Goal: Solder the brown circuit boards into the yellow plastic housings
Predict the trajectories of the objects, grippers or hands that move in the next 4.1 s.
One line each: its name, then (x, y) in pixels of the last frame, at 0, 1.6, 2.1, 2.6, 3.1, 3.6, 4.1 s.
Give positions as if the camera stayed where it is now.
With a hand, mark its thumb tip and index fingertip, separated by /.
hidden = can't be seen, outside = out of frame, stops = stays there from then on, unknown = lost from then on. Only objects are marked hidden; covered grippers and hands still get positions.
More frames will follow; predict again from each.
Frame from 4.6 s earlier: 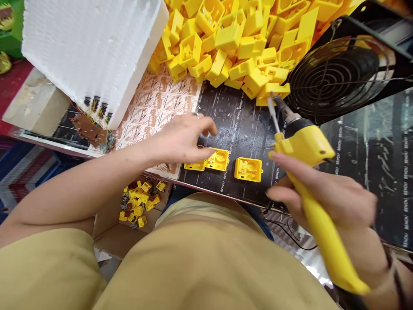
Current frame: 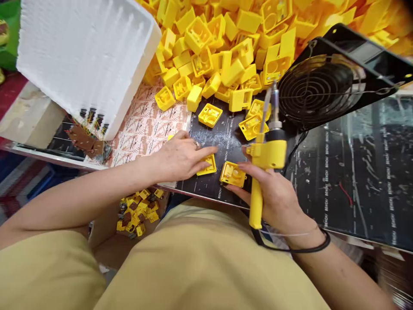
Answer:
yellow soldering gun: (266, 164) (226, 163) (224, 158) (221, 150) (202, 155) (265, 181) (255, 197)
yellow plastic housing: (233, 175) (220, 181) (216, 181) (211, 180) (217, 180) (222, 179) (222, 179)
yellow plastic housing: (206, 164) (215, 173) (220, 172) (215, 172) (206, 172) (211, 174) (211, 174)
yellow plastic housing: (172, 138) (190, 166) (201, 167) (201, 167) (201, 167) (201, 167) (197, 167)
brown circuit board: hidden hidden hidden (70, 104) (96, 113) hidden hidden
left hand: (206, 164)/(214, 147) (185, 181)/(197, 154) (74, 115)/(71, 119) (18, 71)/(54, 82) (93, 86)/(95, 93) (177, 168)/(176, 167) (180, 163)/(182, 164)
right hand: (232, 186)/(240, 167) (216, 184)/(204, 168) unknown

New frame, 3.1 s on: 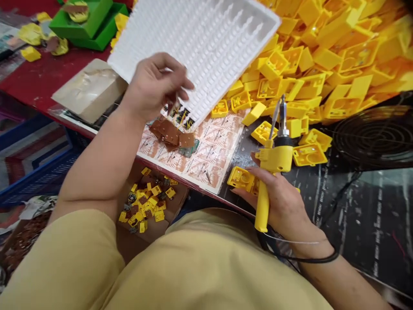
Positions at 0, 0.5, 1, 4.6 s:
yellow soldering gun: (272, 168) (360, 213) (348, 228) (345, 194)
yellow plastic housing: (254, 185) (265, 188) stops
brown circuit board: (172, 101) hidden hidden (215, 168)
left hand: (191, 76)/(182, 82) (228, 173)/(226, 172) (230, 169)/(230, 171) (193, 73)/(189, 82)
right hand: (239, 186)/(246, 169) (306, 218)/(312, 213) (331, 235)/(360, 213) (306, 197)/(299, 183)

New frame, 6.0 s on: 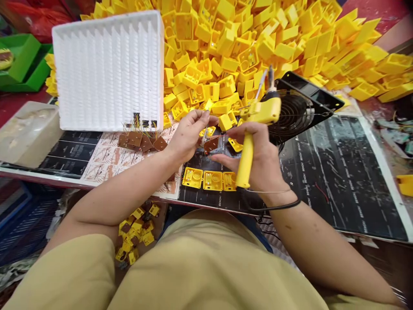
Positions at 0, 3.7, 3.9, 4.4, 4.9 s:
yellow soldering gun: (257, 123) (279, 181) (241, 166) (251, 169) (238, 168)
brown circuit board: (211, 146) (190, 144) stops
brown circuit board: (221, 145) (237, 126) stops
left hand: (210, 112)/(210, 119) (188, 163)/(177, 159) (183, 167)/(181, 165) (177, 166)/(172, 166) (192, 169)/(192, 171)
right hand: (210, 157)/(232, 135) (260, 205)/(260, 178) (220, 192)/(223, 178) (222, 187)/(227, 176) (215, 192)/(218, 177)

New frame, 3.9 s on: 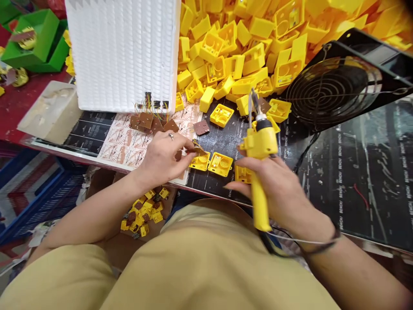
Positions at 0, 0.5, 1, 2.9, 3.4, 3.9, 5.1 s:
yellow soldering gun: (260, 155) (273, 159) (256, 157) hidden hidden (287, 160) (290, 164)
yellow plastic housing: (221, 164) (221, 164) (221, 164) (222, 163) (222, 163) (222, 163) (211, 163)
brown circuit board: (196, 150) (190, 160) hidden hidden hidden hidden hidden
brown circuit board: (201, 127) (201, 127) (201, 127) (201, 127) (201, 127) (201, 127) (202, 169)
left hand: (193, 152)/(191, 150) (186, 150)/(181, 150) (203, 155)/(203, 158) (207, 162)/(208, 164) (206, 163)/(207, 165) (207, 160)/(207, 161) (216, 146)/(206, 140)

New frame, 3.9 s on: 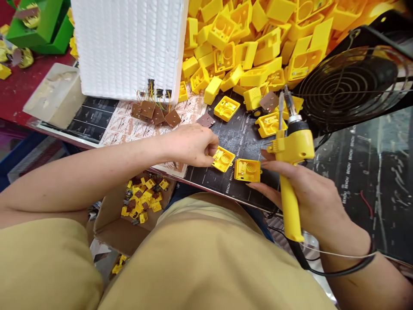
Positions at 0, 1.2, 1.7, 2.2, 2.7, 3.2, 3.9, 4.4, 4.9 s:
yellow soldering gun: (290, 159) (293, 163) (310, 195) (297, 217) (297, 208) (280, 202) (303, 201) (302, 180) (257, 149)
yellow plastic housing: (247, 171) (247, 171) (247, 171) (230, 166) (230, 166) (229, 165) (228, 167) (227, 168) (231, 167)
yellow plastic housing: (222, 158) (211, 158) hidden hidden hidden hidden hidden hidden hidden
brown circuit board: (206, 121) (200, 162) hidden hidden hidden hidden hidden hidden hidden
left hand: (206, 154)/(207, 155) (216, 140)/(207, 134) (215, 160)/(214, 164) (217, 162)/(214, 166) (219, 154)/(217, 157) (218, 156)/(218, 158) (218, 156)/(219, 159) (219, 156)/(218, 160) (224, 155)/(222, 158)
right hand: (253, 183)/(263, 167) (245, 183)/(262, 166) (294, 234)/(297, 190) (293, 225)/(308, 215) (296, 221)/(308, 224) (276, 216)/(293, 222) (300, 211)/(342, 189) (266, 198)/(270, 177) (225, 174)/(236, 158)

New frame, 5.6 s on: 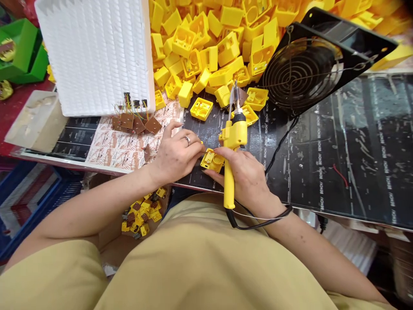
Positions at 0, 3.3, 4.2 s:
yellow soldering gun: (233, 142) (332, 131) (266, 143)
yellow plastic housing: (212, 161) (137, 204) hidden
yellow plastic housing: (249, 115) (249, 115) (233, 158)
brown circuit board: (242, 96) (242, 96) (176, 127)
left hand: (203, 148)/(201, 153) (125, 212)/(138, 186) (191, 106)/(189, 117)
right hand: (209, 167)/(216, 152) (276, 151)/(279, 130) (232, 171)/(240, 153)

